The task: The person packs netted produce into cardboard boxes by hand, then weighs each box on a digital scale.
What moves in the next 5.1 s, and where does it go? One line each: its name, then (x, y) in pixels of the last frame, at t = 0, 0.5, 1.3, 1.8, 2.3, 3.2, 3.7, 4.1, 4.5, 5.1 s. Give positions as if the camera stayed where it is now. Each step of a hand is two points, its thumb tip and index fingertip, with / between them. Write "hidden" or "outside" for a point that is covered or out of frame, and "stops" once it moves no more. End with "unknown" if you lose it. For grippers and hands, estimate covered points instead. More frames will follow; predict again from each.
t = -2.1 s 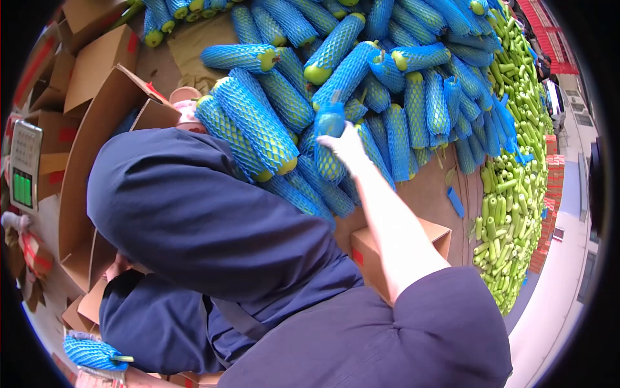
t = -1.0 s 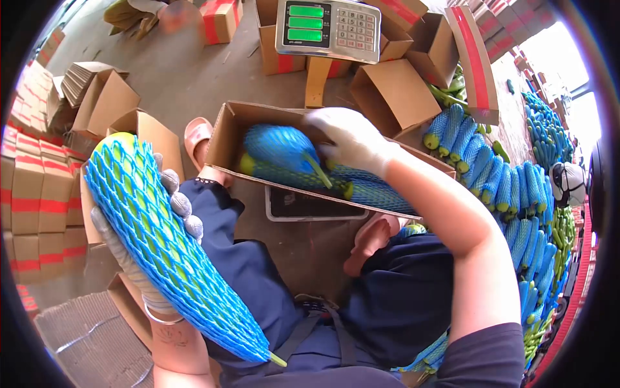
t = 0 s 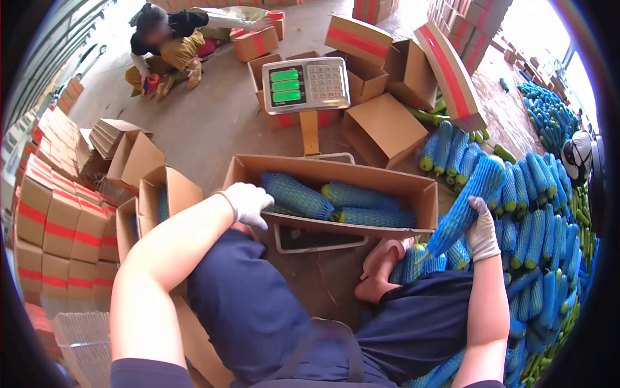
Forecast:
green gourd in blue net: (465, 206) (394, 216) (257, 182) (246, 184) (406, 178) (381, 163) (356, 150) (403, 152) (393, 159) (483, 155)
long open cardboard box: (331, 197) (293, 188) (219, 258) (222, 316) (209, 315) (179, 276) (179, 276) (179, 276) hidden hidden
open cardboard box with red tape: (129, 228) (129, 228) (129, 228) (129, 228) (129, 228) (129, 228) (141, 215) (138, 158) stops
left hand: (265, 225)/(271, 202) (235, 199)/(233, 197) (210, 321)/(206, 321) (252, 360)/(250, 361) (217, 261)/(211, 263) (174, 221)/(179, 219) (137, 236)/(138, 236) (236, 163)/(239, 152) (332, 167)/(342, 163) (391, 118)/(385, 115)
right hand: (471, 198)/(466, 197) (391, 209)/(390, 204) (247, 183)/(253, 179) (239, 193)/(242, 185) (414, 161)/(395, 157) (376, 151)/(380, 162) (350, 133)/(356, 149) (420, 127)/(395, 135) (397, 136)/(384, 160) (501, 145)/(468, 146)

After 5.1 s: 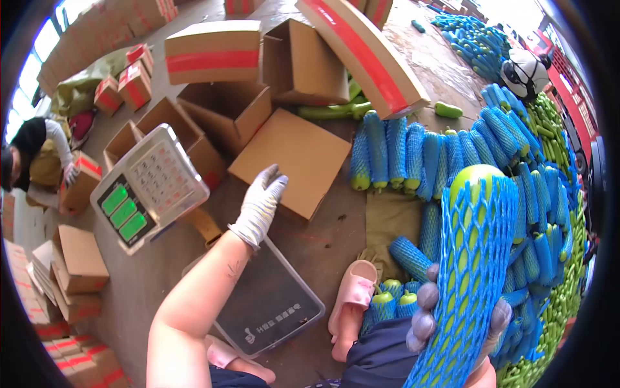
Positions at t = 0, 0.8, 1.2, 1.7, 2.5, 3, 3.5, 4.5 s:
green gourd in blue net: (465, 281) (386, 238) (386, 238) (386, 238) (386, 238) (382, 234) (400, 218) (386, 210)
long open cardboard box: (363, 53) (363, 53) (376, 94) (496, 162) (227, 306) (265, 301) (267, 305) (272, 302)
green gourd in blue net: (412, 259) (412, 259) (412, 259) (412, 259) (412, 259) (412, 259) (412, 259) (444, 299)
left hand: (285, 180)/(277, 166) (304, 248)/(300, 243) (292, 252)/(289, 245) (296, 308)/(268, 269) (248, 380)/(243, 376) (249, 357)/(261, 346) (255, 354)/(259, 334) (265, 349)/(268, 329)
right hand: (506, 295)/(437, 267) (427, 132)/(424, 129) (416, 96)/(409, 99) (522, 243)/(514, 234) (466, 268)/(475, 243) (395, 260)/(403, 238) (422, 248)/(432, 232) (446, 312)/(454, 297)

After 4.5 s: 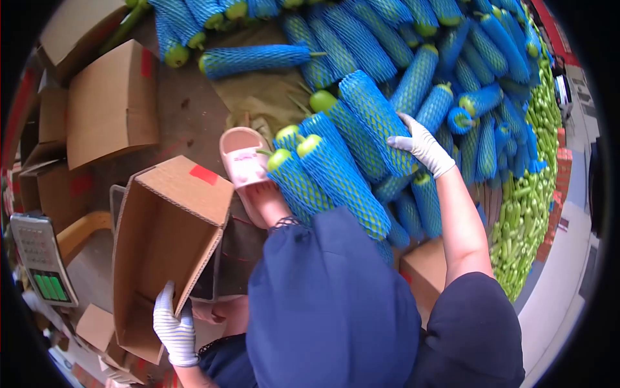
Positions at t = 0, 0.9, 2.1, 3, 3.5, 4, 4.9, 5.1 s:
long open cardboard box: (170, 247) (141, 206) (152, 245) (154, 249) stops
green gourd in blue net: (378, 121) (361, 143) (361, 143) hidden hidden hidden hidden hidden
green gourd in blue net: (431, 112) (431, 112) (421, 126) (83, 338) (168, 286) (154, 310) stops
green gourd in blue net: (175, 16) (175, 16) (175, 16) (175, 16) (175, 16) (174, 16) (139, 230) (149, 243)
left hand: (183, 305)/(168, 285) (189, 327)/(182, 315) (162, 310)/(154, 293) (108, 358)/(69, 307) (171, 303)/(153, 275) (172, 279)/(156, 247) (154, 262)/(152, 244) (161, 277)/(155, 259)
right hand: (385, 142)/(392, 115) (375, 270)/(381, 248) (410, 115)/(414, 119) (77, 212)/(76, 167) (180, 92)/(178, 65) (162, 46)/(189, 22) (117, 227)/(85, 195) (123, 259)/(87, 238)

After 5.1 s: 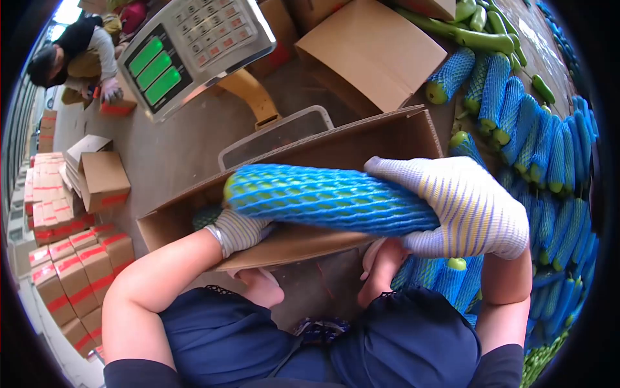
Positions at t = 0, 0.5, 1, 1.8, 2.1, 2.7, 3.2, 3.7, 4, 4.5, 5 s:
green gourd in blue net: (449, 76) (449, 76) (449, 76) (450, 74) (454, 82) (289, 229) (334, 177) (329, 172) stops
green gourd in blue net: (493, 92) (493, 92) (493, 92) (493, 92) (493, 92) (493, 92) (493, 92) (496, 86) (493, 85) (518, 112) (200, 262)
left hand: (277, 217)/(291, 200) (281, 218)/(291, 185) (254, 207)/(279, 184) (319, 220)/(321, 174) (321, 219)/(321, 173) (234, 259)/(276, 205) (295, 222)/(298, 156) (254, 253)/(265, 188) (225, 308)/(212, 243) (205, 325)/(195, 275) outside/(213, 345)
right hand: (415, 241)/(385, 167) (316, 257)/(287, 198) (360, 237)/(362, 234) (429, 79)/(453, 94) (464, 94)/(456, 96) (372, 229)/(333, 194) (482, 138)/(491, 120) (474, 109)/(496, 118) (475, 104)/(489, 116) (537, 199)/(504, 165) (256, 283)/(235, 225)

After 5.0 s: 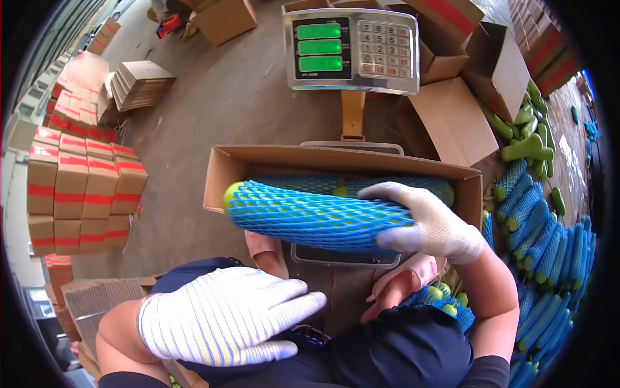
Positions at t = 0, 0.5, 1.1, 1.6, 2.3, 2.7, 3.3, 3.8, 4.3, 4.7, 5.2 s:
green gourd in blue net: (493, 231) (493, 231) (493, 231) (493, 231) (501, 249) (314, 200) (174, 233) stops
long open cardboard box: (344, 189) (344, 189) (344, 189) (344, 189) (344, 189) (344, 189) (344, 189) (334, 187) (205, 209) (209, 190) (198, 153)
green gourd in blue net: (320, 215) (289, 194) (323, 201) (327, 209) (196, 219) (162, 233) (401, 315) (517, 315) (413, 326) (383, 282) (347, 232)
left hand: (296, 344)/(315, 293) (294, 350)/(323, 302) (287, 207)/(313, 178) (301, 218)/(324, 186) (122, 245)/(167, 153) (123, 270)/(181, 172) (258, 356)/(300, 257) (225, 231)/(219, 226) (158, 271)/(154, 272) (164, 248)/(158, 250) (250, 158)/(253, 139)
right hand: (382, 242)/(368, 197) (331, 211)/(334, 188) (511, 233)/(516, 220) (475, 279)/(487, 273) (497, 284)/(493, 265) (352, 238)/(356, 207) outside/(377, 290) (498, 380)/(507, 307) outside/(400, 316) (328, 333)/(371, 273) (276, 264)/(354, 217)

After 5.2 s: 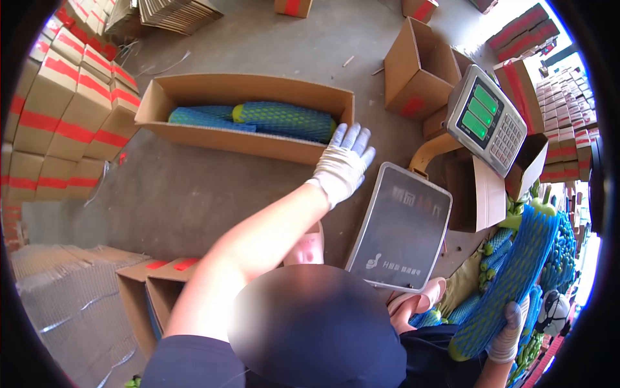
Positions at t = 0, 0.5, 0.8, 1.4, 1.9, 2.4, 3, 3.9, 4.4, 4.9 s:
long open cardboard box: (172, 296) (172, 296) (172, 296) (172, 296) (240, 300) (261, 66) (274, 35) hidden hidden hidden
long open cardboard box: (140, 301) (140, 301) (140, 301) (140, 301) (176, 269) (226, 93) (244, 49) hidden hidden hidden
long open cardboard box: (247, 118) (207, 141) (167, 122) (146, 107) (146, 107) (146, 107) (146, 107) hidden hidden hidden
green gourd in blue net: (509, 281) (503, 264) (496, 277) (502, 299) (506, 285) (511, 253) (520, 260) (526, 314) (518, 342) (470, 298)
open cardboard box with red tape: hidden hidden hidden hidden hidden hidden hidden (360, 56) (466, 285) (438, 253)
left hand: (355, 164)/(364, 145) (257, 228)/(260, 224) (162, 191)/(165, 180) (172, 313)/(148, 306) (215, 271)/(203, 273) (262, 70)/(264, 50) (252, 96)/(257, 84) (311, 73)/(294, 51) (444, 294)/(448, 296) (430, 244)/(437, 244)
right hand: (515, 303)/(508, 272) (513, 287)/(504, 261) (506, 302)/(498, 277) (513, 321)/(509, 293) (514, 305)/(507, 279) (523, 270)/(510, 252) (527, 276)/(512, 262) (539, 318)/(528, 301) (525, 345)/(523, 331) (472, 297)/(472, 293)

